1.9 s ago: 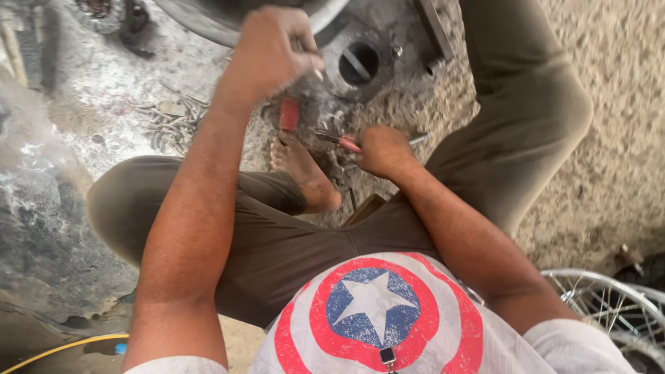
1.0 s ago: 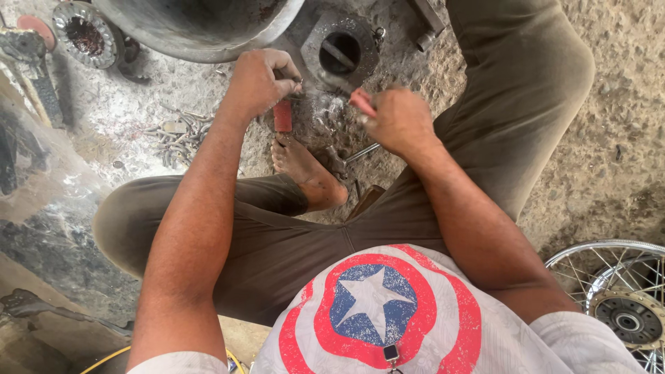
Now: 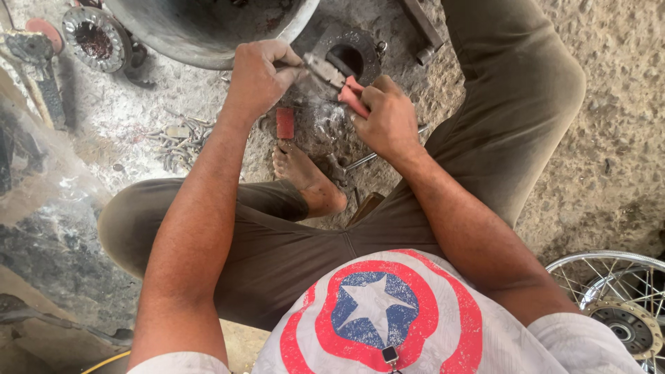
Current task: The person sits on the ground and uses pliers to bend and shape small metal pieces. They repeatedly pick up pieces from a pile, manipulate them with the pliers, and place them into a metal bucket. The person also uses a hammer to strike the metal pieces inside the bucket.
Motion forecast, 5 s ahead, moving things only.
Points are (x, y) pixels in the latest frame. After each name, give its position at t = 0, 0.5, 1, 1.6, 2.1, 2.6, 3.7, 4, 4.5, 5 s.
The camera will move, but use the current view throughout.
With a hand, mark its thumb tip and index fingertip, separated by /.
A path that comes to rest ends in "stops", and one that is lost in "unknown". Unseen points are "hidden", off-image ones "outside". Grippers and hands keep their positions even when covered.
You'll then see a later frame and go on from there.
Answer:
red-handled pliers: (343, 86) (348, 90) (350, 94) (351, 114) (353, 113) (350, 111) (362, 105) (370, 101) (368, 101) (364, 108)
small curved metal piece: (300, 68) (303, 74) (305, 77) (308, 100) (309, 104) (307, 99) (320, 108) (322, 114) (320, 115) (321, 108)
left hand: (298, 72)/(294, 69) (308, 82)/(302, 78) (309, 83)/(304, 83) (309, 104)/(302, 102) (309, 107)/(303, 106) (308, 104)/(302, 100) (325, 116)/(317, 110) (327, 124)/(318, 117) (323, 124)/(322, 117) (312, 115)/(328, 99)
right hand: (351, 109)/(365, 109) (356, 113)/(371, 116) (355, 115)/(373, 119) (352, 131)/(370, 138) (355, 131)/(370, 139) (351, 131)/(367, 137) (358, 129)/(381, 138) (362, 126)/(388, 136) (362, 127)/(388, 135) (360, 132)/(385, 140)

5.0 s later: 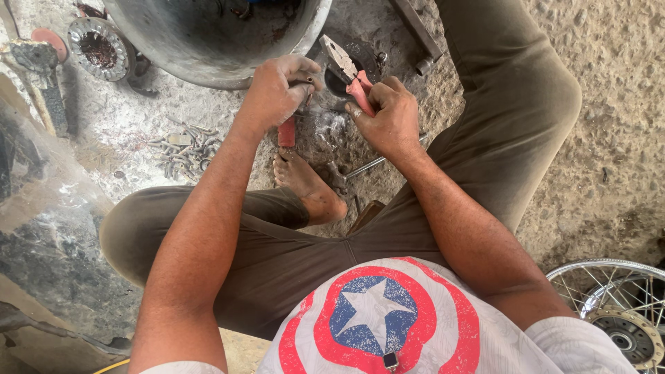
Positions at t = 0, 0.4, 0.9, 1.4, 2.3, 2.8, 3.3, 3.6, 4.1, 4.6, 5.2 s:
red-handled pliers: (354, 82) (352, 85) (349, 86) (336, 86) (354, 59) (381, 50) (379, 72) (386, 76) (389, 87) (381, 85) (381, 79)
small curved metal piece: (309, 82) (308, 90) (301, 74) (281, 33) outside hidden hidden hidden hidden hidden hidden
left hand: (300, 90)/(315, 72) (310, 95)/(308, 88) (307, 74)/(290, 63) (301, 72)/(290, 50) outside unknown
right hand: (350, 109)/(376, 116) (348, 111)/(375, 119) (351, 109)/(367, 113) (347, 109)/(349, 94) (361, 93)/(369, 82) (371, 83)/(385, 91) (380, 105)/(401, 111) (383, 109)/(397, 118) (384, 117)/(394, 127) (374, 116)/(394, 127) (374, 110)/(391, 122)

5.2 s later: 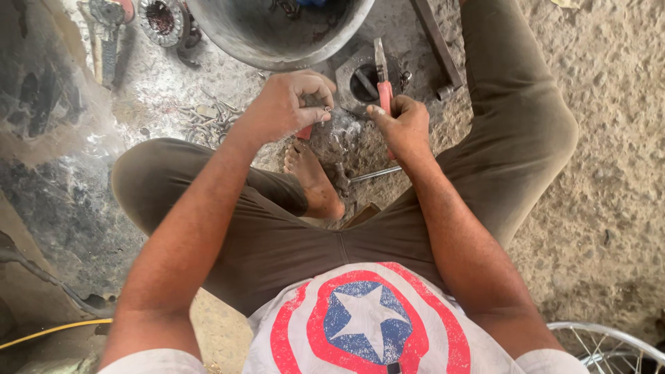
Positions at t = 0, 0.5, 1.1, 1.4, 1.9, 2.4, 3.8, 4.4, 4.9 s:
red-handled pliers: (383, 83) (372, 86) (358, 100) (356, 102) (351, 105) stops
small curved metal piece: (325, 108) (313, 96) (311, 80) (312, 78) (302, 72) (305, 74) (315, 74) (319, 68) (320, 64)
left hand: (324, 119)/(323, 110) (316, 100)/(312, 92) (323, 89)/(314, 31) (323, 88)/(315, 34) (301, 63)/(296, 58) (305, 71)/(305, 63) (314, 79)/(316, 70) (318, 73)/(324, 64) (317, 68)/(320, 65)
right hand: (373, 110)/(386, 124) (363, 117)/(382, 128) (361, 127)/(376, 131) (363, 130)/(376, 135) (350, 132)/(368, 141) (346, 133)/(359, 133) (352, 130)/(364, 124) (350, 140)/(352, 137) (348, 134)/(351, 139)

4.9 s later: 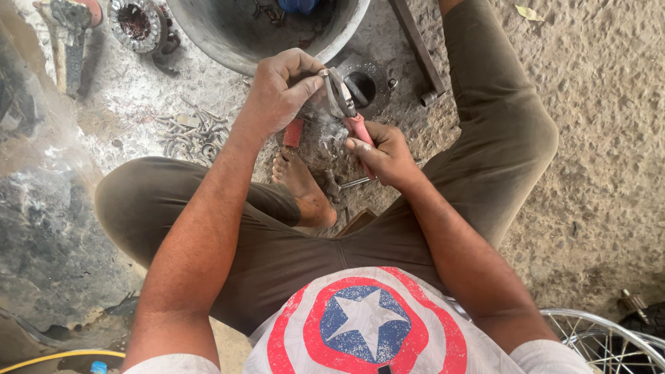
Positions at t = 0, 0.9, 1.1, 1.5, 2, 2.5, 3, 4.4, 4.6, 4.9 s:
red-handled pliers: (351, 115) (359, 107) (363, 109) (358, 113) (364, 100) (364, 101) (366, 103) (364, 131) (378, 124) (377, 113)
right hand: (347, 142)/(349, 146) (357, 130)/(372, 125) (363, 133)/(378, 130) (355, 137)/(362, 142) (358, 126)/(375, 123) (360, 123)/(374, 119) (364, 122)/(385, 126) (367, 150)/(378, 148) (378, 144)/(388, 136) (374, 135)/(390, 138)

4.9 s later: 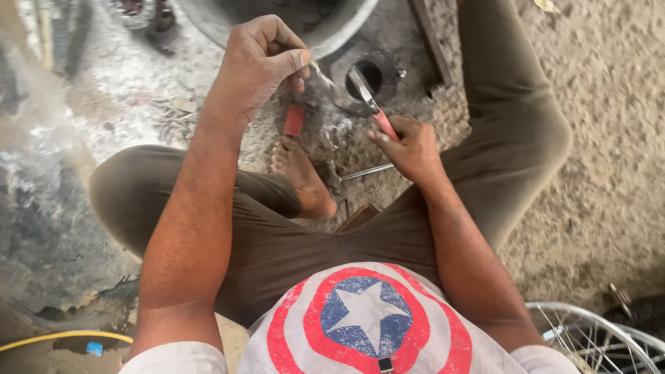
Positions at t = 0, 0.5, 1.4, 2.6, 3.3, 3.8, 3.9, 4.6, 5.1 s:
red-handled pliers: (376, 111) (354, 113) (333, 147) (364, 97) (356, 98) (347, 78) (341, 81) (360, 80) (352, 79)
small curved metal piece: (316, 68) (316, 72) hidden (329, 68) (308, 60) (295, 55) (297, 54) (313, 54) (315, 55)
left hand: (301, 51)/(293, 53) (313, 60)/(306, 62) outside (327, 77)/(318, 73) (312, 73)/(314, 65) (296, 58)/(297, 54) (293, 58)/(297, 51) (310, 53)/(304, 50) (311, 62)/(306, 58)
right hand: (372, 134)/(388, 138) (353, 137)/(369, 142) (344, 167)/(342, 162) (361, 112)/(378, 124) (362, 115)/(369, 113) (349, 107)/(359, 102) (345, 108)/(352, 104) (351, 106)/(362, 103) (343, 110)/(355, 113)

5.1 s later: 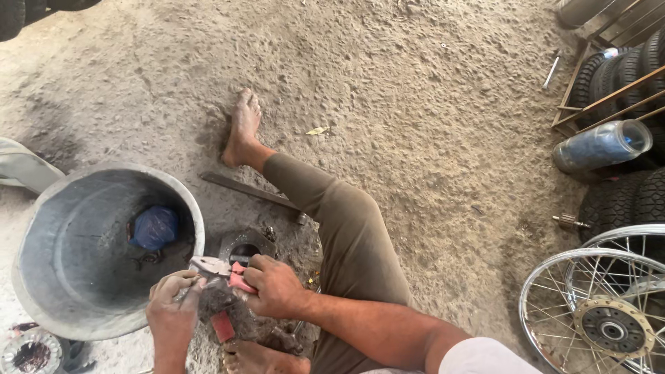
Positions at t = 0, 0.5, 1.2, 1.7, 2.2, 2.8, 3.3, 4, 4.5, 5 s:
red-handled pliers: (231, 272) (226, 274) (226, 282) (248, 260) (254, 270) (267, 287) (245, 282) (239, 263) (237, 266) (238, 261)
small curved metal piece: (197, 278) (184, 288) (178, 287) hidden hidden hidden hidden hidden hidden hidden
left hand: (198, 285)/(192, 286) (192, 284)/(187, 286) (189, 284)/(184, 289) (193, 286)/(176, 278) outside (113, 364)/(106, 370) unknown
right hand: (241, 295)/(252, 288) (236, 298)/(243, 286) (234, 299)/(241, 289) (248, 270)/(259, 269) (264, 288)/(275, 284) (267, 304)/(269, 292) (252, 308)/(266, 300) (243, 289)/(257, 284) (241, 292)/(253, 288) (239, 287)/(249, 281)

